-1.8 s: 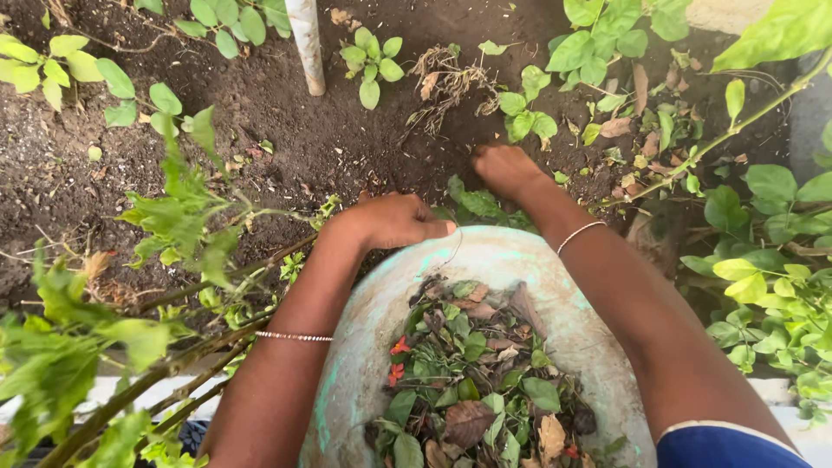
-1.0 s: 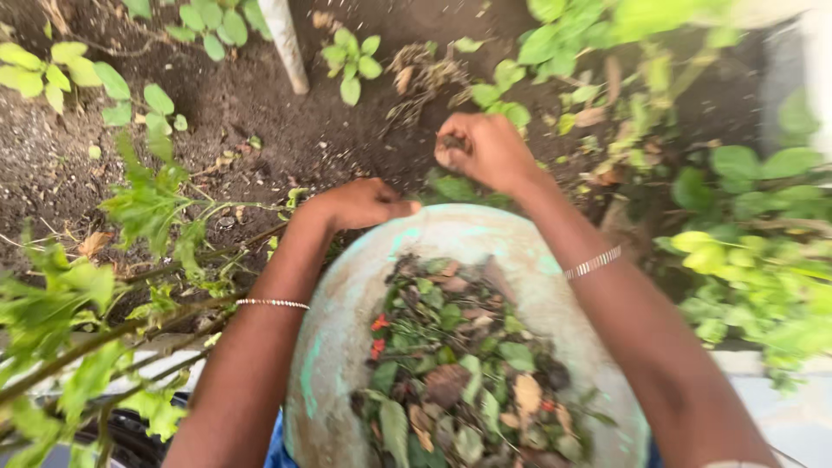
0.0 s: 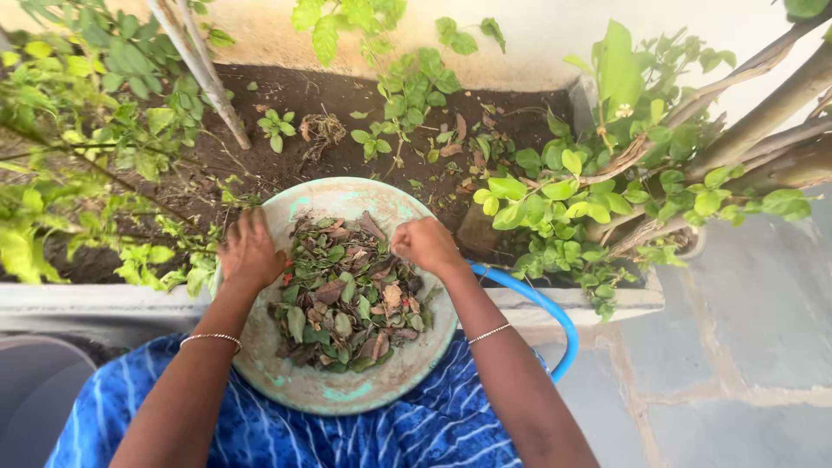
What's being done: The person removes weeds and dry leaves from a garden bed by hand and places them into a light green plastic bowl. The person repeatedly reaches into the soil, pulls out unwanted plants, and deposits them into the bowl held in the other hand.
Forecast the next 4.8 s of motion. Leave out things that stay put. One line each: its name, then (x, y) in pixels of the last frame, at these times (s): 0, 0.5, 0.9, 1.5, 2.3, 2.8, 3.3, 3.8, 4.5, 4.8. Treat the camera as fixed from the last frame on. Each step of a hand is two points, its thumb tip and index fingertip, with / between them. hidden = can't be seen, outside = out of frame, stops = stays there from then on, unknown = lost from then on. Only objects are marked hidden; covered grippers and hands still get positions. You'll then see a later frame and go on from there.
light green plastic bowl: (341, 296) (354, 280) (353, 249) (300, 132) (309, 143) (314, 134) (326, 119) (359, 61) (354, 54) (361, 44)
left hand: (282, 260)/(255, 212) (267, 271)/(233, 272) (260, 204)/(223, 199) (386, 162)/(371, 147) (401, 171)/(388, 160) (420, 158)/(403, 147) (416, 164)/(410, 190) (360, 117)/(363, 121) (359, 115)/(363, 119) (363, 108)/(370, 111)
right hand: (399, 250)/(396, 247) (444, 241)/(459, 218) (447, 230)/(456, 231) (394, 183)/(388, 188) (405, 176)/(400, 183) (414, 171)/(412, 174) (421, 147)/(420, 150) (415, 116)/(412, 125) (432, 122)/(432, 121) (433, 116)/(427, 118)

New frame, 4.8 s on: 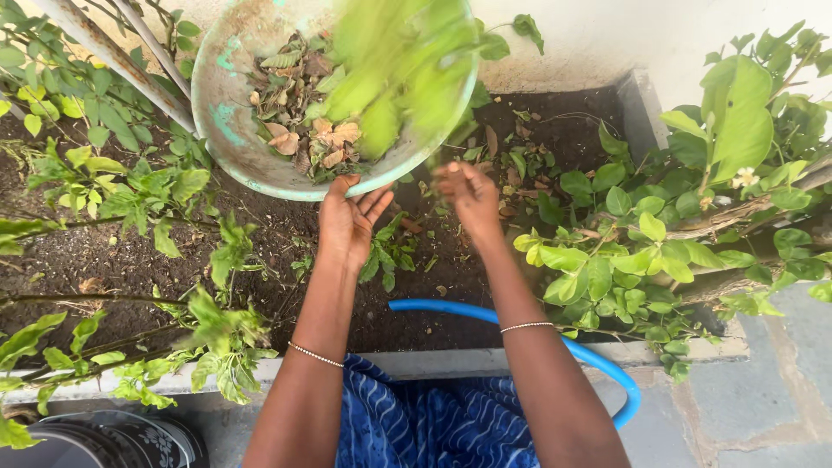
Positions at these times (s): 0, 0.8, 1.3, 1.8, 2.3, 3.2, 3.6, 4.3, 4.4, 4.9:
light green plastic bowl: (333, 86) (413, 82) (508, 62) (471, 72) (392, 76) (382, 88) (411, 91) (389, 81) (385, 81) (391, 87)
left hand: (349, 178)/(359, 178) (393, 217)/(396, 221) (462, 211)/(435, 177) (397, 151)/(365, 163) (338, 149)/(366, 142) (405, 155)/(403, 151) (422, 159)/(411, 148) (408, 154)/(391, 143) (405, 153)/(386, 143) (408, 157)/(383, 145)
right hand: (448, 169)/(438, 168) (457, 153)/(448, 152) (518, 140)/(510, 139) (484, 145)/(478, 144) (446, 141)/(437, 141) (465, 204)/(477, 200) (480, 219)/(491, 197) (487, 178)/(489, 174) (502, 153)/(506, 147) (495, 93)/(490, 89)

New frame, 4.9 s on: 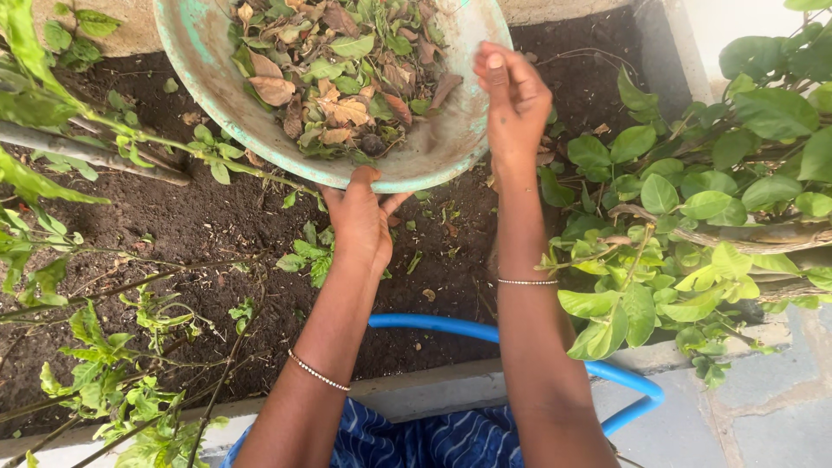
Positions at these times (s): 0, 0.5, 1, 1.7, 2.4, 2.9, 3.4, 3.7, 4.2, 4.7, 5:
light green plastic bowl: (333, 65) (326, 73) (332, 76) (323, 74) (300, 69) (294, 74) (295, 75) (292, 72) (294, 75) (274, 87) (265, 89)
long reddish-brown dry leaf: (391, 219) (391, 219) (391, 219) (391, 219) (391, 219) (424, 179) (466, 128) (496, 92) (378, 127) (364, 136) (353, 137)
left hand: (374, 171)/(337, 152) (368, 169)/(335, 150) (371, 170)/(331, 150) (367, 167)/(327, 147) (345, 169)/(315, 157) (339, 167)/(308, 154) (341, 168)/(318, 156) (341, 169)/(313, 159) (340, 171)/(309, 161) (322, 176)/(296, 167) (311, 175)/(287, 166)
right hand: (495, 60)/(485, 52) (476, 185)/(492, 169) (466, 211)/(480, 180) (533, 64)/(538, 55) (441, 185)/(444, 178) (359, 236)/(366, 205) (446, 206)/(449, 208) (501, 109)/(503, 93) (424, 86)/(414, 63) (470, 136)/(460, 131) (364, 233)/(362, 223)

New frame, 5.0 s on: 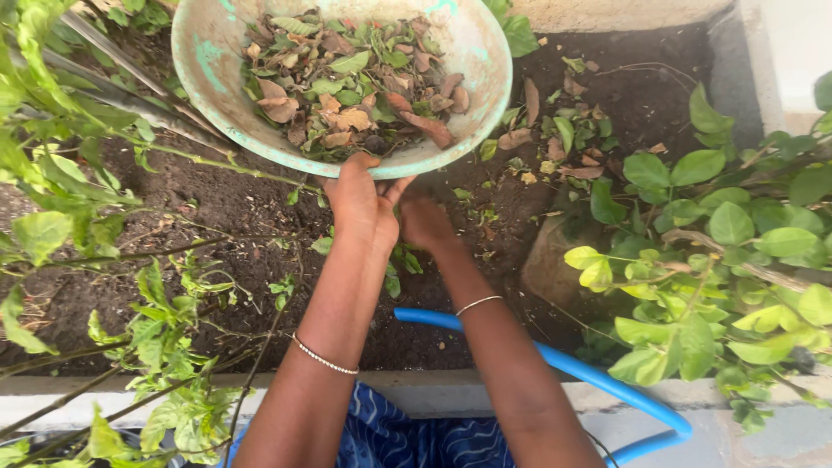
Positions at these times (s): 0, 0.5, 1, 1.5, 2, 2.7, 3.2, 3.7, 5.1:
light green plastic bowl: (342, 65) (340, 68) (346, 74) (343, 80) (345, 83) (363, 85) (379, 77) (389, 76) (402, 118)
long reddish-brown dry leaf: (422, 124) (420, 126) (431, 132) (429, 136) (428, 141) (456, 157) (469, 165) (478, 171) (467, 188)
left hand: (374, 157)/(350, 145) (368, 163)/(355, 154) (371, 170)/(355, 157) (376, 168)/(356, 156) (379, 168)/(358, 157) (400, 173)/(384, 162) (409, 180)/(382, 161) (419, 184)/(377, 161) (421, 187)/(391, 164)
right hand: (407, 221)/(406, 211) (379, 219)/(375, 209) (389, 227)/(389, 220) (438, 212)/(436, 201) (431, 226)/(423, 217) (468, 270)/(461, 249) (547, 176)/(547, 164) (554, 122)/(551, 101) (487, 268)/(486, 245)

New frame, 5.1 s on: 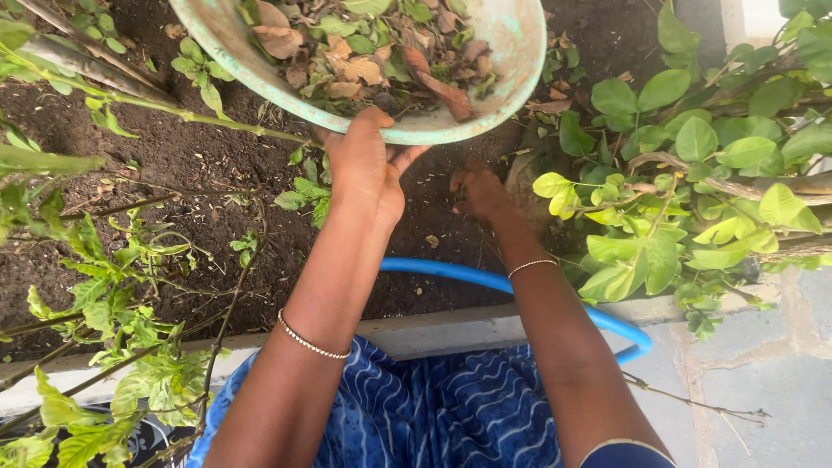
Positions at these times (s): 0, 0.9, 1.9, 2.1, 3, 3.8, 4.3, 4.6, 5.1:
light green plastic bowl: (359, 36) (362, 27) (366, 31) (369, 34) (370, 37) (352, 27) (358, 7) outside outside
long reddish-brown dry leaf: (441, 90) (444, 101) (447, 97) (452, 94) (453, 101) (442, 98) (450, 94) (460, 94) (512, 88)
left hand: (386, 116)/(350, 96) (390, 122)/(339, 98) (390, 118)/(343, 99) (391, 117)/(346, 99) (393, 122)/(349, 101) (383, 122)/(334, 100) (392, 121)/(338, 97) (397, 122)/(353, 95) (427, 127)/(413, 110)
right hand: (458, 213)/(456, 190) (545, 49)/(557, 38) (469, 175)/(477, 140) (454, 212)/(459, 177) (465, 214)/(462, 207) (565, 83)/(569, 74) (518, 50)/(519, 39) (534, 54)/(533, 35) (568, 53)/outside

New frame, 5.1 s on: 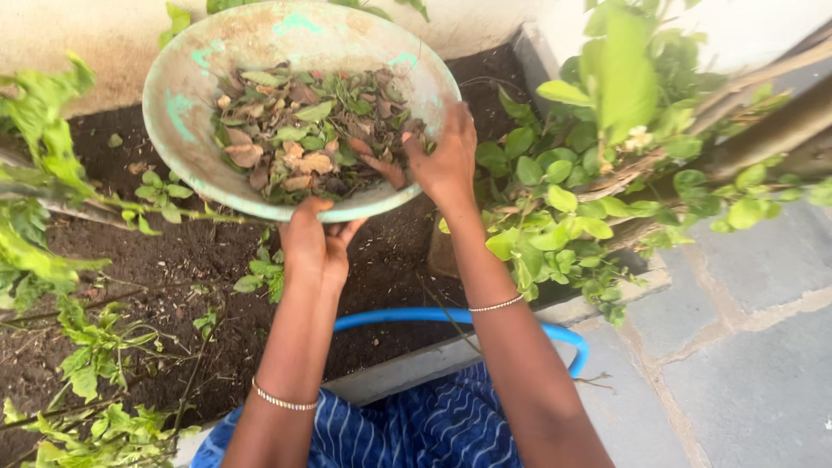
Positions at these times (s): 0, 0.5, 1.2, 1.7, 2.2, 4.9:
light green plastic bowl: (303, 112) (405, 118) (459, 106) (428, 92) (298, 88) (198, 176)
long reddish-brown dry leaf: (380, 165) (442, 184) (465, 177) (429, 163) (331, 167) (238, 241)
left hand: (327, 200)/(319, 192) (369, 206)/(353, 197) (390, 247)/(377, 222) (382, 223)/(373, 215) (286, 233)/(272, 233) (185, 283)/(158, 265)
right hand: (410, 139)/(449, 96) (478, 190)/(470, 188) (491, 195)/(485, 180) (456, 184)/(467, 171) (365, 180)/(384, 159) unknown

